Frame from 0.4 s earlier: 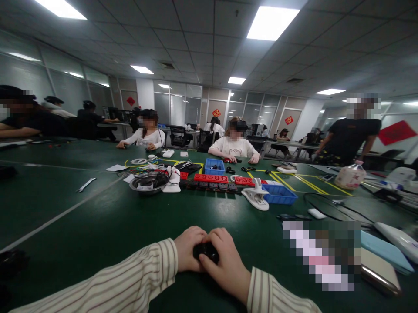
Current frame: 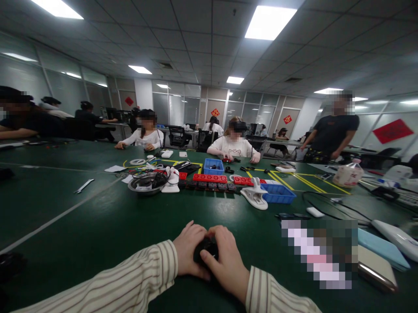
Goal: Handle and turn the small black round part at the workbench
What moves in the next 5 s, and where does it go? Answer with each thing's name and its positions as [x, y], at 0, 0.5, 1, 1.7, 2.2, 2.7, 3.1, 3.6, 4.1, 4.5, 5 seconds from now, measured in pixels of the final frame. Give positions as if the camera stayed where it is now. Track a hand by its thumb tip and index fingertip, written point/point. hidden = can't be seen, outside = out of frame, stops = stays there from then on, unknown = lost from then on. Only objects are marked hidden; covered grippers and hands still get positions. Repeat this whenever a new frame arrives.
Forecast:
black round ring cap: [206, 250] [204, 257] [208, 251] [207, 254] [201, 261] [206, 253] [204, 257] [207, 253] stops
left hand: [208, 276]/[211, 241] [204, 274]/[207, 257] [211, 276]/[208, 247] [210, 279]/[213, 240] [204, 276]/[212, 255] [212, 276]/[210, 248] [205, 277]/[211, 251] [209, 274]/[209, 249] [210, 276]/[210, 237] [209, 273]/[209, 250] [211, 280]/[213, 238]
right hand: [203, 250]/[207, 241] [211, 262]/[204, 257] [202, 252]/[208, 246] [205, 252]/[205, 243] [208, 270]/[197, 265] [202, 251]/[207, 249] [207, 261]/[200, 258] [203, 253]/[207, 248] [206, 250]/[204, 238] [205, 248]/[207, 247] [206, 248]/[206, 238]

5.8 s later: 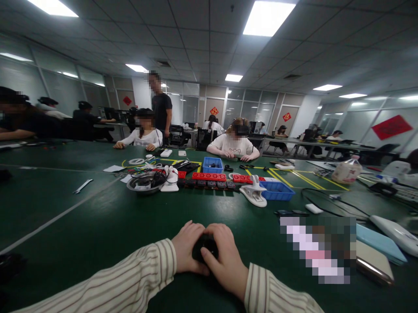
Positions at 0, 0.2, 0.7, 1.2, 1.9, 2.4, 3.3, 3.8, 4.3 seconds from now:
left hand: [209, 273]/[209, 237] [209, 273]/[207, 243] [207, 272]/[213, 238] [209, 271]/[208, 245] [209, 272]/[207, 246] [205, 272]/[211, 241] [205, 268]/[208, 250] [211, 275]/[209, 248] [209, 279]/[213, 233]
right hand: [205, 248]/[203, 238] [202, 246]/[206, 238] [207, 250]/[202, 242] [204, 251]/[203, 246] [198, 249]/[208, 240] [207, 258]/[200, 247] [208, 257]/[203, 249] [201, 251]/[209, 246] [205, 245]/[205, 234]

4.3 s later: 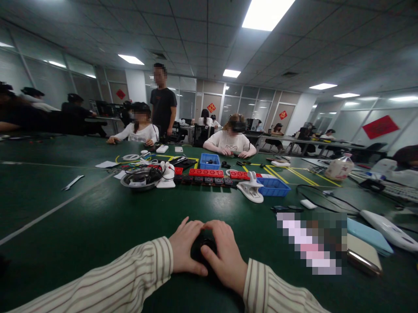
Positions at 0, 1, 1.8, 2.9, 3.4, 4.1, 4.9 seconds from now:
left hand: [207, 274]/[210, 229] [206, 275]/[205, 236] [205, 265]/[203, 240] [202, 263]/[209, 240] [209, 274]/[205, 242] [207, 272]/[206, 233] [206, 270]/[209, 229]
right hand: [203, 242]/[203, 231] [198, 248]/[206, 230] [199, 247]/[206, 238] [205, 251]/[199, 240] [198, 242]/[207, 238] [199, 244]/[207, 234] [199, 250]/[198, 231]

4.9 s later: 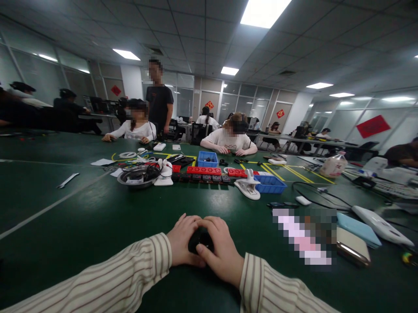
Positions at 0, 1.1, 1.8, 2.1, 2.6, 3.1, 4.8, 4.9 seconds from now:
black round ring cap: [201, 241] [200, 241] [194, 246] [200, 242] [200, 244] [201, 242] hidden hidden
left hand: [204, 265]/[206, 225] [205, 266]/[205, 226] [202, 262]/[206, 239] [205, 267]/[207, 228] [200, 261]/[204, 240] [205, 267]/[206, 226] [193, 218]/[197, 209] [194, 218]/[198, 211]
right hand: [197, 245]/[196, 227] [199, 240]/[199, 228] [204, 250]/[192, 247] [199, 241]/[200, 228] [202, 247]/[199, 240] [196, 245]/[200, 229] unknown

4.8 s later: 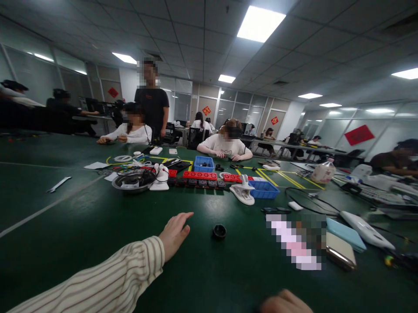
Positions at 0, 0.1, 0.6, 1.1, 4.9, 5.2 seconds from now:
black round ring cap: hidden hidden [396, 279] [381, 273] stops
small black round socket part: [219, 232] [219, 232] [219, 232] [219, 232] [186, 259] [192, 251]

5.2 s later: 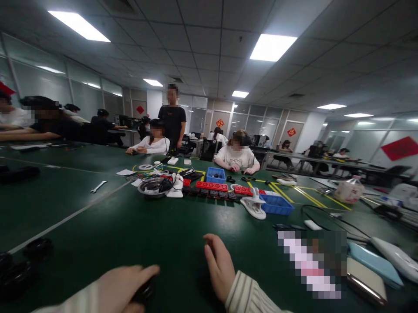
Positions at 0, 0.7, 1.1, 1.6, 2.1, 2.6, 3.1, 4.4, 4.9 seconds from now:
small black round socket part: [202, 255] [212, 240] [213, 241] [213, 241] [211, 241] [211, 239] hidden hidden hidden
black round ring cap: [143, 291] [210, 241] [209, 245] [211, 243] [209, 244] [210, 241] [196, 226] [201, 220] [197, 223]
left hand: [148, 292]/[159, 266] [207, 250]/[214, 221] [212, 256]/[213, 217] [212, 259]/[211, 242] [210, 257]/[213, 234] [210, 255]/[211, 237] [200, 234]/[201, 221] [204, 230]/[201, 217] [201, 234]/[203, 220]
right hand: [207, 247]/[203, 239] [211, 244]/[208, 234] [216, 251]/[206, 243] [207, 240]/[212, 236] [211, 246]/[207, 232] [207, 240]/[208, 234] [203, 226]/[193, 215] [202, 216]/[207, 210] [203, 225]/[195, 217]

